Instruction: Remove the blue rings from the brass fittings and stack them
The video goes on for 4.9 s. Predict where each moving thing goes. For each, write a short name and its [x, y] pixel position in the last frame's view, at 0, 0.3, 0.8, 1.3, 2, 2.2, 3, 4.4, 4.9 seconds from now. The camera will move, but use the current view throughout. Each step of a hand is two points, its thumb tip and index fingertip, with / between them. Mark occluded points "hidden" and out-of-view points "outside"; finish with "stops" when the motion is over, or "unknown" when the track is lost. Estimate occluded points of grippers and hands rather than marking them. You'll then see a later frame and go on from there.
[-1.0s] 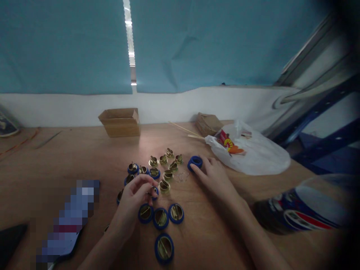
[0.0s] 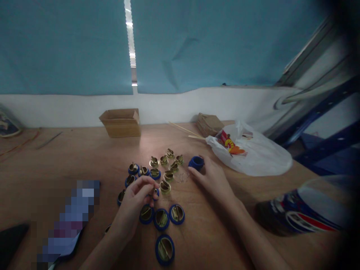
blue ring: [177, 214] [177, 214] [177, 214] [177, 214] [177, 214] [177, 214] [176, 208] [164, 181] [165, 185]
brass fitting: [177, 213] [177, 213] [177, 213] [177, 213] [177, 213] [177, 213] [177, 207] [166, 186] [167, 190]
left hand: [156, 184]/[156, 187] [156, 184]/[155, 186] [155, 184]/[155, 186] [156, 184]/[156, 186] [150, 181]/[151, 183] [151, 184]/[154, 184] [168, 199]/[172, 199] [168, 195]/[167, 182] [167, 197]/[167, 185]
right hand: [191, 167]/[196, 159] [190, 166]/[196, 158] [192, 165]/[196, 158] [191, 162]/[196, 158] [196, 157]/[204, 151] [188, 167]/[189, 172] [180, 203]/[178, 197] [170, 182]/[169, 178] [174, 186]/[172, 184]

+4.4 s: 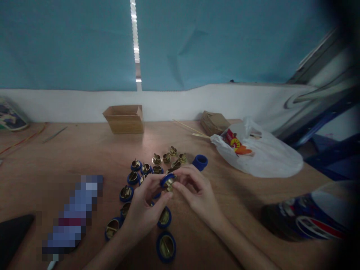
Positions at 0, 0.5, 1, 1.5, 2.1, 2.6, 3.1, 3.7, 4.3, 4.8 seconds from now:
blue ring: [167, 179] [169, 183] [172, 184] [170, 186] [169, 180] [169, 183] [172, 186] [172, 190] [161, 182] hidden
brass fitting: [169, 184] [170, 188] [171, 187] [170, 183] [168, 181] [168, 180] [170, 183] [170, 183] [169, 184] [159, 185]
left hand: [171, 193]/[170, 180] [170, 195]/[171, 183] [165, 192]/[169, 179] [165, 191]/[165, 184] [163, 187]/[162, 184] [163, 188]/[161, 183] [165, 191]/[163, 188] [164, 193]/[165, 192] [166, 184]/[159, 189] [160, 174]/[168, 178]
right hand: [174, 180]/[173, 176] [177, 184]/[176, 182] [179, 185]/[176, 184] [175, 188]/[170, 183] [176, 185]/[173, 177] [174, 187]/[174, 178] [178, 187]/[177, 184] [175, 189]/[176, 190] [189, 172]/[180, 162] [174, 208]/[160, 195]

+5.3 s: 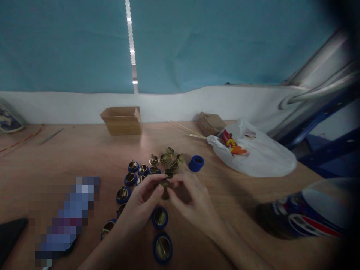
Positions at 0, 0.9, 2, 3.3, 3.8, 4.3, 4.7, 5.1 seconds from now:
blue ring: hidden hidden hidden [156, 172] [154, 171] [153, 175] [154, 175] [162, 179]
brass fitting: [165, 187] [164, 189] [163, 186] [161, 188] [177, 172] [185, 172] [178, 193] [176, 193]
left hand: [163, 186]/[167, 178] [166, 194]/[170, 182] [160, 184]/[163, 179] [163, 194]/[166, 178] [163, 196]/[164, 177] [155, 188]/[162, 184] stops
right hand: [172, 188]/[172, 186] [167, 191]/[172, 204] [187, 171]/[182, 175] [171, 182]/[173, 191] [182, 167]/[186, 182] [185, 172]/[189, 178] [181, 189]/[185, 195] [177, 186]/[181, 193]

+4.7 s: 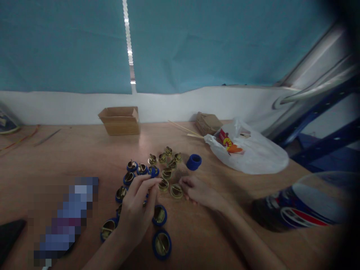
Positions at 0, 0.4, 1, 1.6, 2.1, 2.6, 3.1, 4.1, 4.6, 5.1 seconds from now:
blue ring: [153, 173] [161, 176] [164, 180] [197, 157] stops
blue ring: [160, 215] [160, 215] [160, 215] [160, 215] [160, 215] [158, 212] [157, 181] [159, 182] stops
brass fitting: [159, 214] [159, 214] [159, 214] [159, 214] [159, 214] [159, 211] [158, 184] [163, 186] stops
left hand: [153, 185]/[160, 181] [151, 185]/[162, 180] [161, 181]/[159, 173] [162, 188]/[168, 188] [160, 210]/[166, 198] [165, 222]/[167, 209] [162, 190]/[159, 175] [160, 187]/[160, 178] [162, 189]/[164, 179] [164, 189]/[161, 172]
right hand: [179, 186]/[183, 192] [176, 184]/[179, 190] [167, 192]/[165, 173] [195, 159]/[198, 154] [196, 158]/[199, 150] [192, 160]/[192, 157] [165, 185]/[167, 181] [168, 188]/[167, 179] [165, 189]/[168, 181] [164, 187]/[168, 182]

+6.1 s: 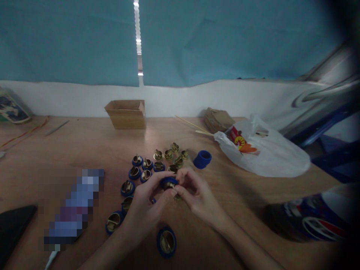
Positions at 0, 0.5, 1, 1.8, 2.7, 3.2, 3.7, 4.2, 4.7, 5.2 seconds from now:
blue ring: [169, 181] [167, 185] [163, 189] [158, 194] hidden hidden hidden [174, 202] [176, 207] [171, 201]
brass fitting: [170, 185] [168, 191] [165, 186] [167, 189] [168, 197] [169, 198] [172, 199] [169, 194] [173, 200] [167, 194]
left hand: [173, 189]/[176, 175] [175, 201]/[175, 177] [168, 199]/[166, 176] [158, 185]/[157, 186] [168, 191]/[177, 190] [168, 196]/[176, 188] [170, 199]/[177, 190] [165, 191]/[171, 186] [168, 197]/[174, 193] [163, 190]/[167, 186]
right hand: [174, 184]/[178, 183] [175, 188]/[177, 190] [174, 196]/[173, 200] [169, 188]/[180, 198] [161, 212]/[180, 207] [173, 200]/[182, 212] [174, 198]/[187, 213] [201, 160]/[198, 173] [193, 166]/[188, 169] [194, 167]/[186, 167]

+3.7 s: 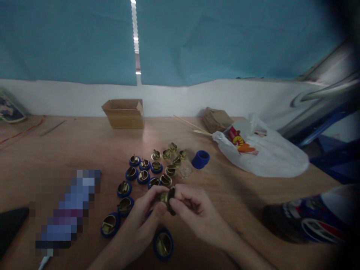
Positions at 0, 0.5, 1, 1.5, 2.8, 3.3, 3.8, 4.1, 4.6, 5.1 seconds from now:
blue ring: hidden [170, 203] [172, 208] [166, 202] [170, 204] [171, 205] [172, 205] [172, 204] [172, 204] [167, 190]
brass fitting: [168, 200] [165, 195] [169, 201] [163, 194] [165, 199] [166, 200] [166, 200] [167, 201] [167, 201] [162, 196]
left hand: [166, 200]/[174, 191] [160, 191]/[167, 186] [163, 198]/[170, 194] [158, 191]/[163, 187] [162, 197]/[167, 192] [163, 198]/[168, 194] [163, 199]/[168, 192] [162, 200]/[167, 192] [163, 201]/[168, 193] [160, 193]/[166, 189]
right hand: [170, 199]/[183, 214] [198, 160]/[195, 173] [191, 166]/[186, 169] [191, 167]/[184, 167] [189, 174]/[184, 169] [191, 168]/[186, 170] [189, 169]/[185, 173] [188, 169]/[183, 173] [188, 169]/[184, 170] [173, 182]/[172, 183]

